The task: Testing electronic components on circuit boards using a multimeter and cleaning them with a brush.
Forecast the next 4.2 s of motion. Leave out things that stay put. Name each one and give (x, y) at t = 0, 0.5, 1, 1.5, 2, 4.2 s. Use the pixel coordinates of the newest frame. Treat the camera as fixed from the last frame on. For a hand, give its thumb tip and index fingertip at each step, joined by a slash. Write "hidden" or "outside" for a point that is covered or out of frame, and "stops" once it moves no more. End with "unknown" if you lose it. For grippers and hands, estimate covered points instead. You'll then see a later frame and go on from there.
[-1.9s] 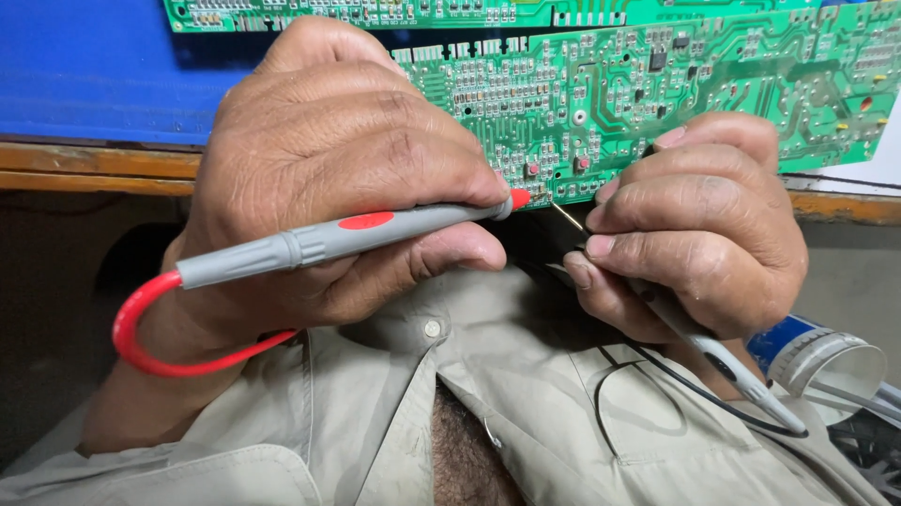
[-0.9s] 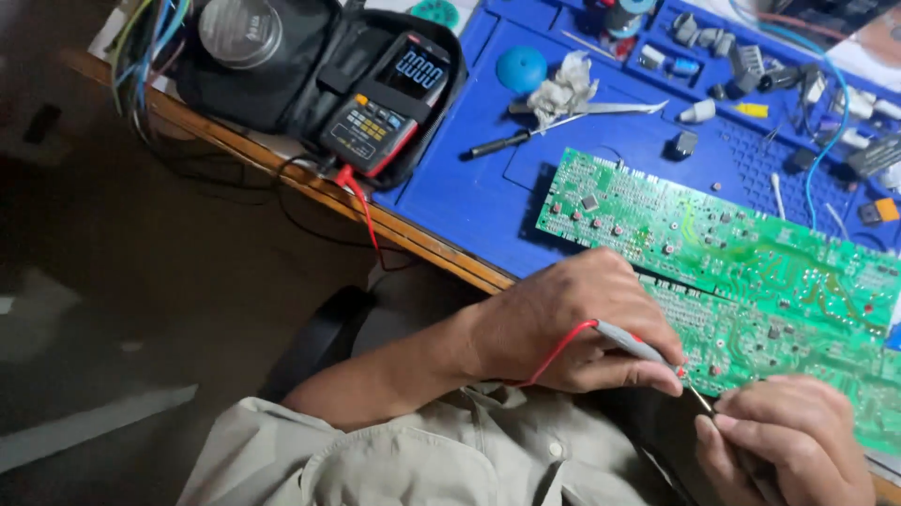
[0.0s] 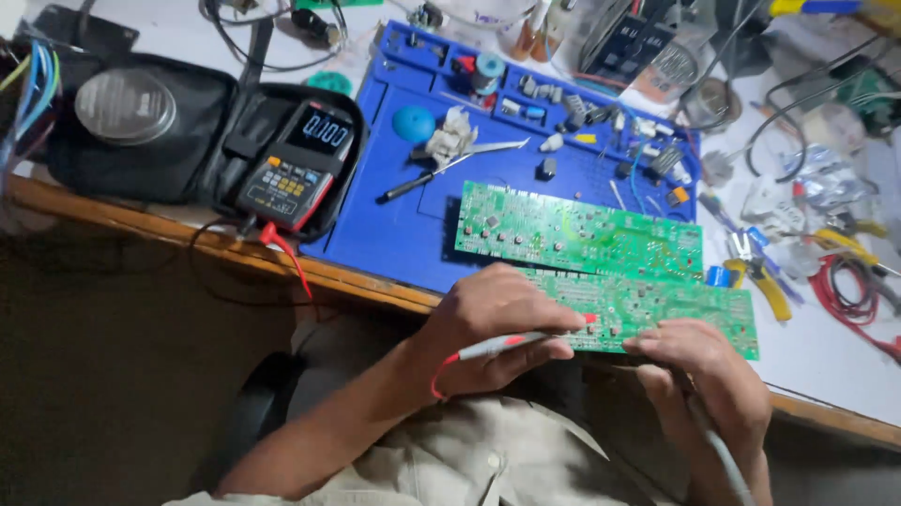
grey and red multimeter probe: (518, 340) (379, 302) (379, 290) (360, 281) (343, 279) (365, 292)
grey and black multimeter probe: (697, 415) (402, 265) (402, 255) (386, 242) (366, 240) (382, 267)
white plastic squeeze bottle: hidden outside outside hidden hidden (668, 318)
long green circuit board: (641, 312) (596, 320) stops
left hand: (570, 353)/(580, 329) (421, 282)/(427, 243) (409, 272)/(420, 237) (387, 261)/(398, 225) (382, 251)/(382, 216) (408, 261)/(397, 267)
right hand: (648, 369)/(645, 349) (471, 153)/(442, 53) outside outside unknown

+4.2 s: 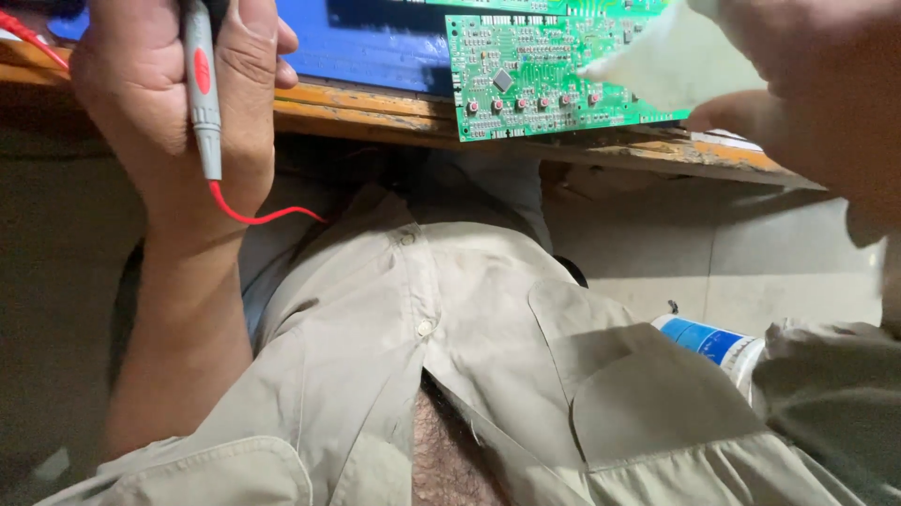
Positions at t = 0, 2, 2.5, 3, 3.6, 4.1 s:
grey and red multimeter probe: (201, 70) (243, 91) (243, 109) (159, 145) (230, 187) (268, 181)
grey and black multimeter probe: (214, 14) (259, 17) (269, 35) (207, 94) (251, 121) (288, 118)
left hand: outside/(247, 17) (291, 40)/outside (293, 58)/outside (264, 76)/(227, 60) (312, 103)/(291, 89) (336, 107)/(318, 86)

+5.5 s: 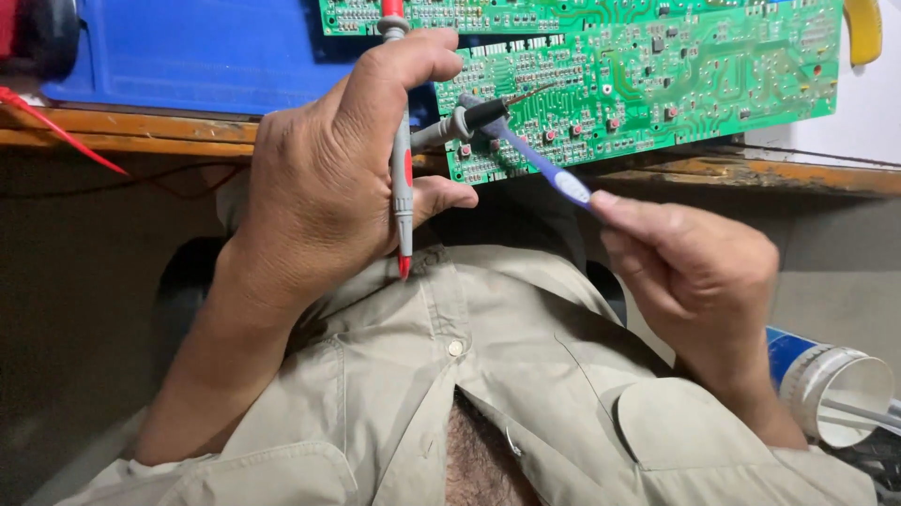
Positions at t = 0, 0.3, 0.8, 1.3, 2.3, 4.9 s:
grey and red multimeter probe: (403, 162) (400, 167) (404, 172) (398, 169) (396, 173) (381, 323)
grey and black multimeter probe: (434, 134) (431, 141) (435, 146) (430, 140) (427, 150) (411, 310)
purple and white toothbrush: (552, 171) (569, 141) (581, 178) (663, 183) (585, 179) hidden
long green circuit board: (641, 87) (637, 93) (639, 98) (633, 96) (629, 100) (605, 129)
left hand: (484, 206)/(437, 68) (485, 209)/(437, 72) (488, 203)/(442, 79) (485, 197)/(433, 77) (486, 189)/(435, 86) (400, 306)/(399, 212)
right hand: (623, 226)/(619, 199) (626, 202)/(623, 174) (647, 225)/(647, 200) (698, 237)/(703, 217) (639, 230)/(642, 204) (676, 320)/(676, 297)

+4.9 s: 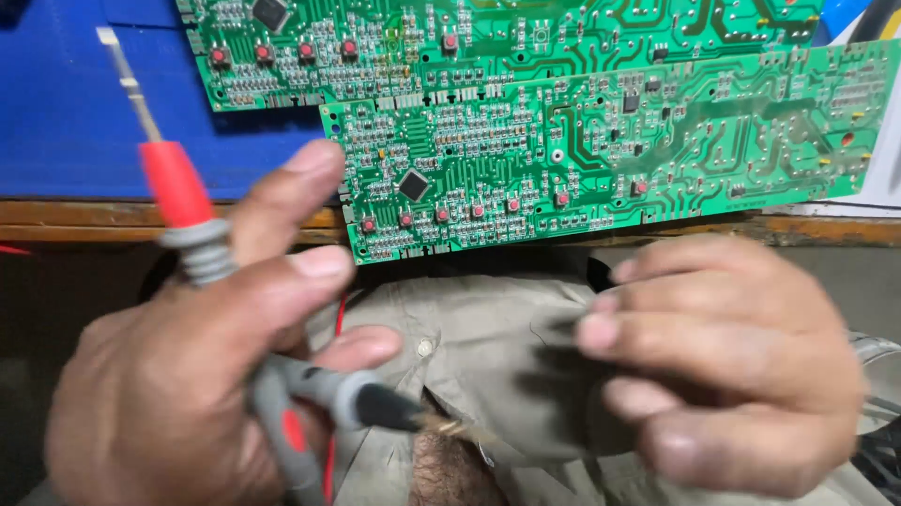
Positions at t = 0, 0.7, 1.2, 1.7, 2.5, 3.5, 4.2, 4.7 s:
grey and red multimeter probe: (275, 408) (504, 350) (291, 340) (300, 259) (303, 254) (245, 218) (259, 213) (266, 220)
grey and black multimeter probe: (317, 387) (672, 287) (698, 284) (676, 303) (645, 346) (644, 350) (653, 330) (664, 327)
long green circuit board: (612, 148) (612, 148) (601, 153) (607, 165) (596, 162) (590, 145) (586, 151) (582, 156)
left hand: (320, 361)/(302, 276) (538, 436)/(555, 307) (389, 270)/(366, 166) (406, 253)/(402, 110) (426, 256)/(442, 152) (393, 253)/(419, 155) (405, 238)/(426, 167) (421, 236)/(437, 175)
right hand: (643, 414)/(646, 395) (609, 334)/(680, 298) (659, 279)/(670, 201) (642, 290)/(667, 245) (573, 301)/(593, 282) (596, 314)/(616, 290) (579, 277)/(589, 259) (586, 270)/(595, 254)

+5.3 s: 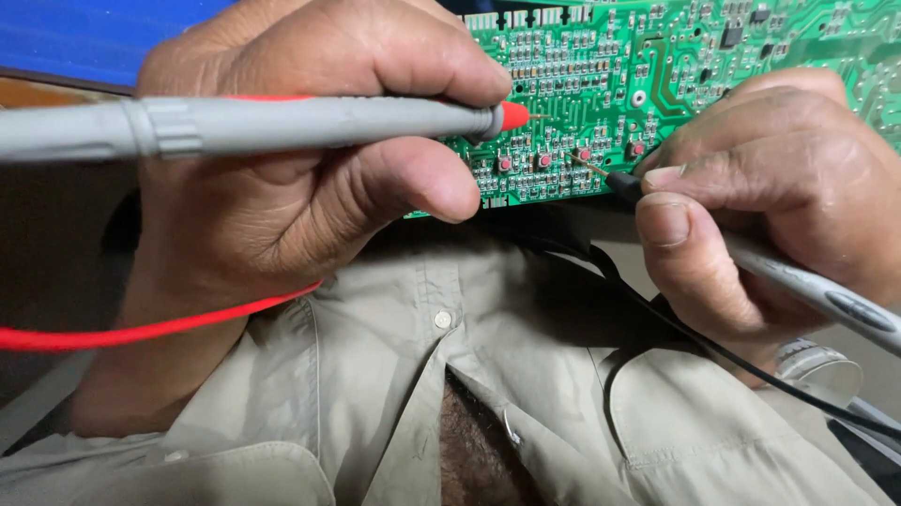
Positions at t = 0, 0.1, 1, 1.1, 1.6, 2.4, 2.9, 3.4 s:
grey and red multimeter probe: (265, 121) (266, 90) (386, 137) (201, 251) outside outside outside outside
grey and black multimeter probe: (767, 267) (765, 265) (772, 290) (738, 245) (699, 174) (725, 205) (726, 213) (730, 218)
long green circuit board: (673, 84) (671, 88) (699, 106) (639, 61) (624, 78) stops
left hand: (492, 162)/(482, 106) (495, 162)/(484, 108) (515, 232)/(499, 153) (345, 284)/(365, 125) unknown
right hand: (655, 204)/(670, 211) (657, 201)/(689, 209) (653, 214)/(678, 260) (643, 189)/(682, 224) (657, 147)/(650, 156) (675, 148)/(673, 143) (662, 163)/(663, 159) (663, 169)/(658, 169)

